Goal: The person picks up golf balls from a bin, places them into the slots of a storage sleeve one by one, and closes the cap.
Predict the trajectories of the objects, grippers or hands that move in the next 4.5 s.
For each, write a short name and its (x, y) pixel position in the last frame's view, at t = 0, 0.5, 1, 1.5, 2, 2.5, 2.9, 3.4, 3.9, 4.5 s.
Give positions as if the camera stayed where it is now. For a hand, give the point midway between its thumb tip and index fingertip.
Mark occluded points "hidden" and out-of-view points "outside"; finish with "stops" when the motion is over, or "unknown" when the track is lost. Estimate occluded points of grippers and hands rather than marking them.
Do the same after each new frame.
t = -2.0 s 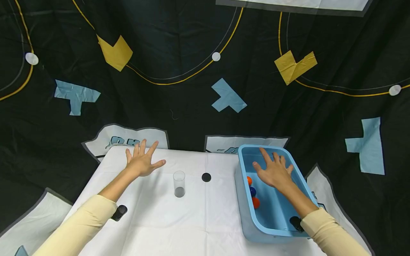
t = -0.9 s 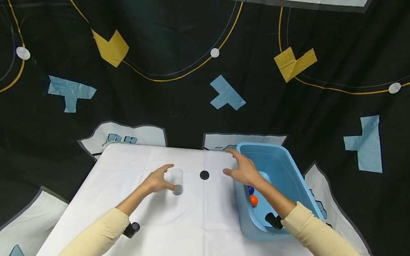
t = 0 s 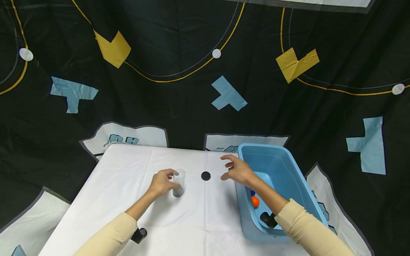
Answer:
orange golf ball: (255, 202) (255, 202) (255, 202) (255, 202) (255, 202) (255, 202) (255, 202) (256, 202) (257, 202) (262, 181)
left hand: (180, 181) (182, 176) (184, 173) (185, 174) (185, 175) (185, 176) (183, 176) (183, 176) (184, 175) (189, 174)
right hand: (222, 168) (227, 161) (241, 152) (260, 159) (266, 175) (260, 190) (257, 195) (255, 198) (256, 197) (262, 177)

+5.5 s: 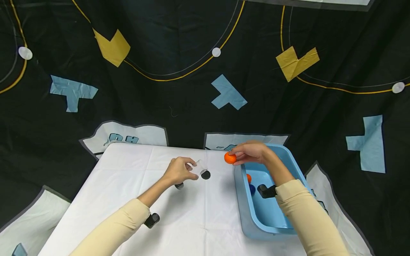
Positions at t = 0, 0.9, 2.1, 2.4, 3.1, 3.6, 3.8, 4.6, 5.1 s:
orange golf ball: (230, 158) (209, 164) (183, 183) (182, 183) (181, 184) (181, 184) (181, 184) (183, 184) (185, 183)
blue golf ball: (252, 189) (252, 189) (252, 189) (252, 189) (252, 189) (253, 190) (253, 189) (254, 159) (233, 154)
right hand: (230, 154) (208, 161) (252, 158) (256, 172) (254, 184) (252, 186) (252, 186) (254, 154) (232, 150)

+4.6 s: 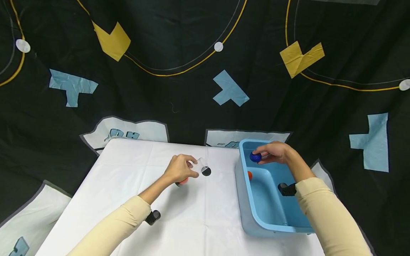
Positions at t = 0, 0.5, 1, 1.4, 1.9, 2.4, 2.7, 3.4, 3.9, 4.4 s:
blue golf ball: (256, 156) (235, 152) (215, 159) (210, 160) (209, 161) (208, 162) (206, 164) (192, 169) (191, 169) (188, 170)
right hand: (255, 152) (233, 147) (213, 155) (209, 157) (208, 158) (210, 158) (210, 160) (241, 149) (254, 161) (254, 170)

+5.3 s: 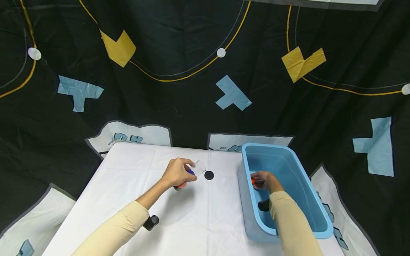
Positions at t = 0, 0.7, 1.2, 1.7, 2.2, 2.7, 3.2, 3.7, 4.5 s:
orange golf ball: (255, 183) (255, 174) (259, 154) (241, 149) (221, 159) (212, 165) (211, 166) (204, 169) (191, 169)
right hand: (252, 178) (258, 172) (261, 151) (241, 146) (221, 156) (211, 162) stops

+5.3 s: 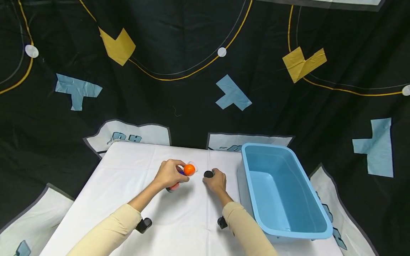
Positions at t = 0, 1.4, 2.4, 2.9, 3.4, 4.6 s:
clear plastic tube sleeve: (181, 176) (184, 176) (191, 179) (197, 182) (199, 183) (200, 185)
orange golf ball: (174, 186) (178, 185) (184, 189) hidden hidden (197, 193)
blue golf ball: (181, 173) (185, 172) (191, 175) (197, 177) (200, 179) (200, 183)
orange golf ball: (189, 170) (192, 169) (198, 173) (204, 175) (206, 177) (206, 180)
left hand: (189, 174) (192, 173) (199, 177) (205, 180) (208, 182) (207, 184)

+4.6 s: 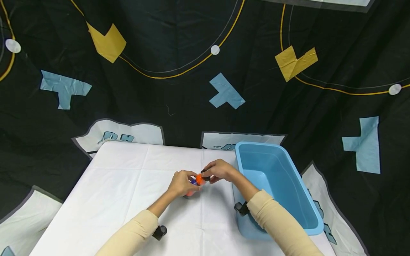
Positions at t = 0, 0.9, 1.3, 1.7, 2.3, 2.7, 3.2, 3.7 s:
clear plastic tube sleeve: (194, 185) (194, 185) (194, 185) (193, 185) (194, 184) (192, 185) (193, 184) (191, 177)
black round cap: (206, 176) (205, 175) (205, 175) (203, 174) (204, 174) (201, 174) (201, 174) (191, 168)
orange golf ball: (190, 193) (190, 192) (189, 193) (189, 193) (190, 192) (189, 193) (189, 193) (190, 183)
orange golf ball: (200, 179) (199, 180) (199, 179) (199, 179) (200, 179) (197, 179) (197, 179) (191, 173)
left hand: (200, 183) (200, 183) (200, 183) (200, 183) (201, 183) (199, 182) (199, 183) (192, 173)
right hand: (203, 174) (204, 175) (203, 175) (203, 175) (204, 175) (201, 175) (201, 174) (214, 167)

